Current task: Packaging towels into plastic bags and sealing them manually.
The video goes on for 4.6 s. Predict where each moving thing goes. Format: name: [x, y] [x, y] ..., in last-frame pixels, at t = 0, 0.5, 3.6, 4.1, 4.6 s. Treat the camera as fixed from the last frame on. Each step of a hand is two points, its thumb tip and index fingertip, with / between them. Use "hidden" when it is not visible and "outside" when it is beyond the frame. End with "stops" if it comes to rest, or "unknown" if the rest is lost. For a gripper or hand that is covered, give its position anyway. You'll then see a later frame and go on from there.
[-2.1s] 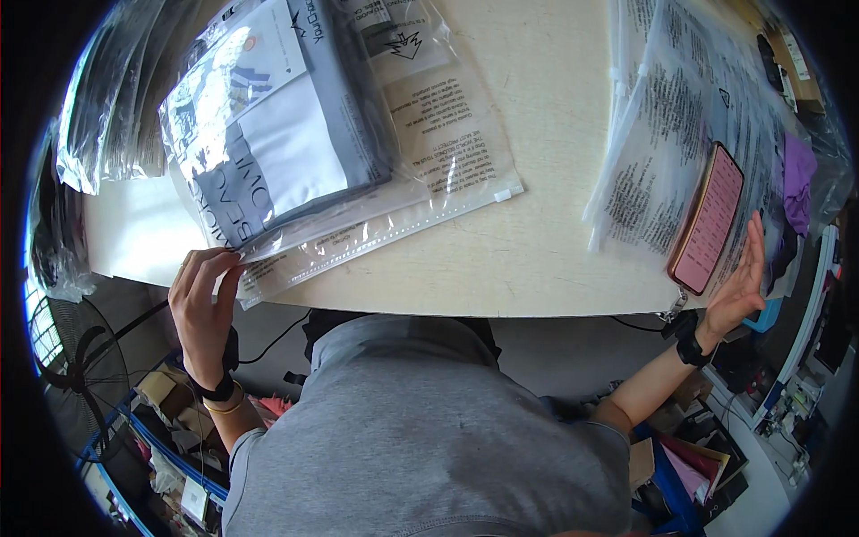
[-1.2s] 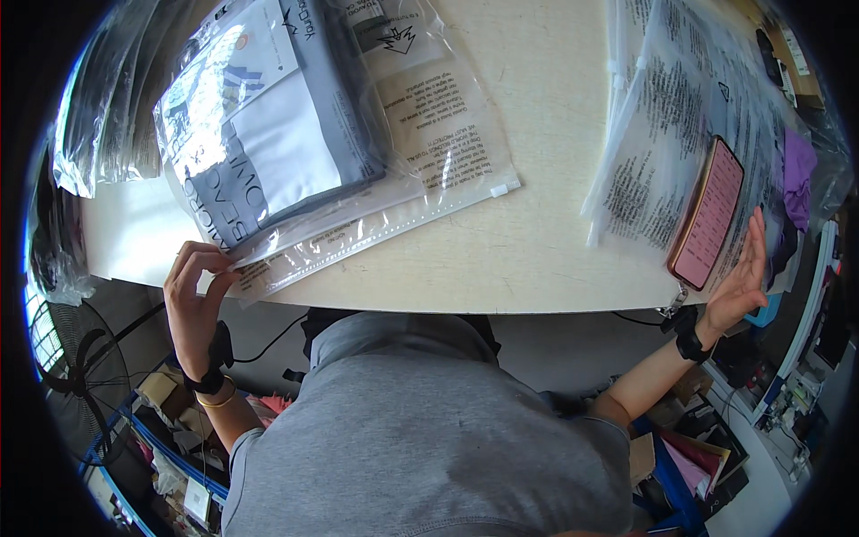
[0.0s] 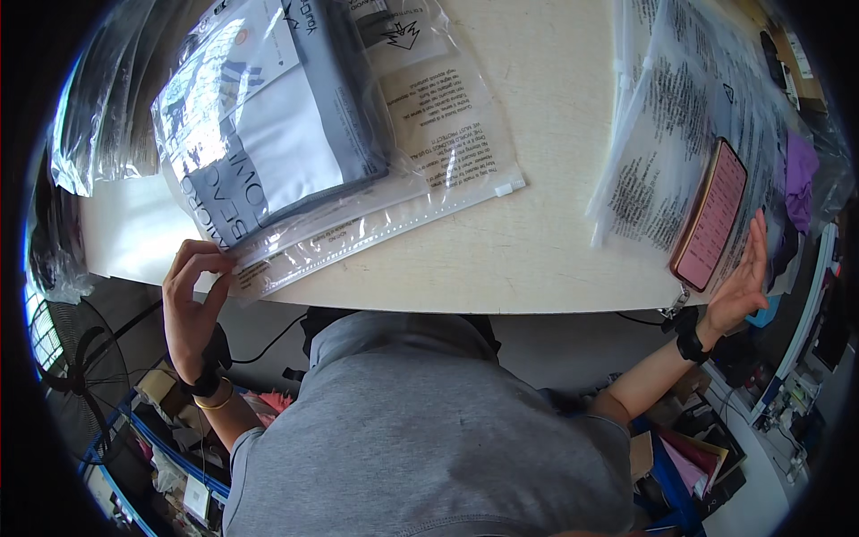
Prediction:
right hand: [768, 308]/[757, 219] [768, 309]/[748, 221] [744, 309]/[720, 231] [735, 317]/[719, 231] unknown

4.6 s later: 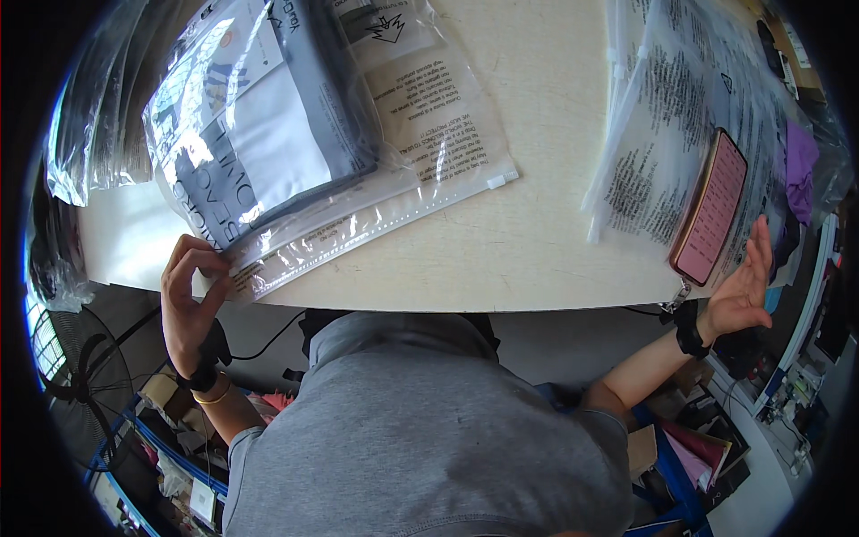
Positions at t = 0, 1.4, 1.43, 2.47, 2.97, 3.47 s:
gray towel in clear zip bag: [268, 117] [284, 143] [285, 142] [269, 121] stops

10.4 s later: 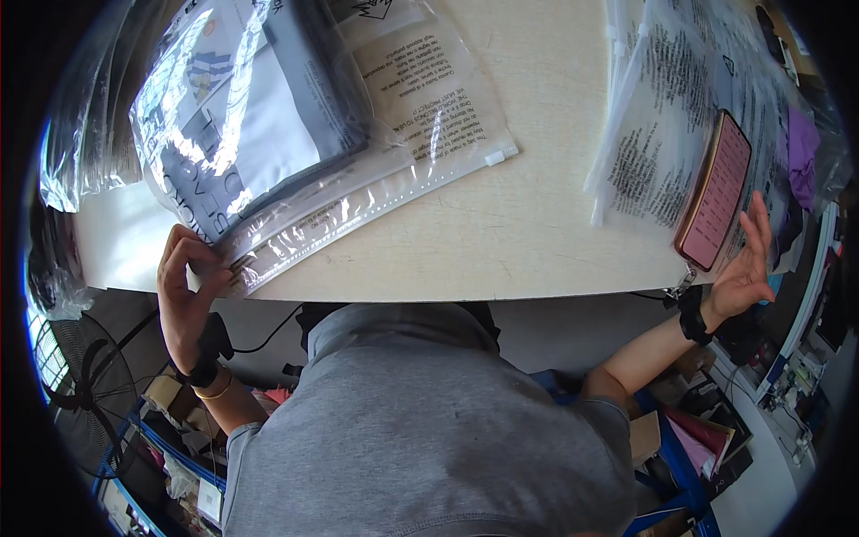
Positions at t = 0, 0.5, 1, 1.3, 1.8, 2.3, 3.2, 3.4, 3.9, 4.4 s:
right hand: [774, 303]/[744, 212] [771, 296]/[733, 215] [775, 299]/[738, 215] [774, 300]/[735, 218] [757, 295]/[722, 215] [746, 296]/[716, 211] [774, 310]/[753, 216] stops

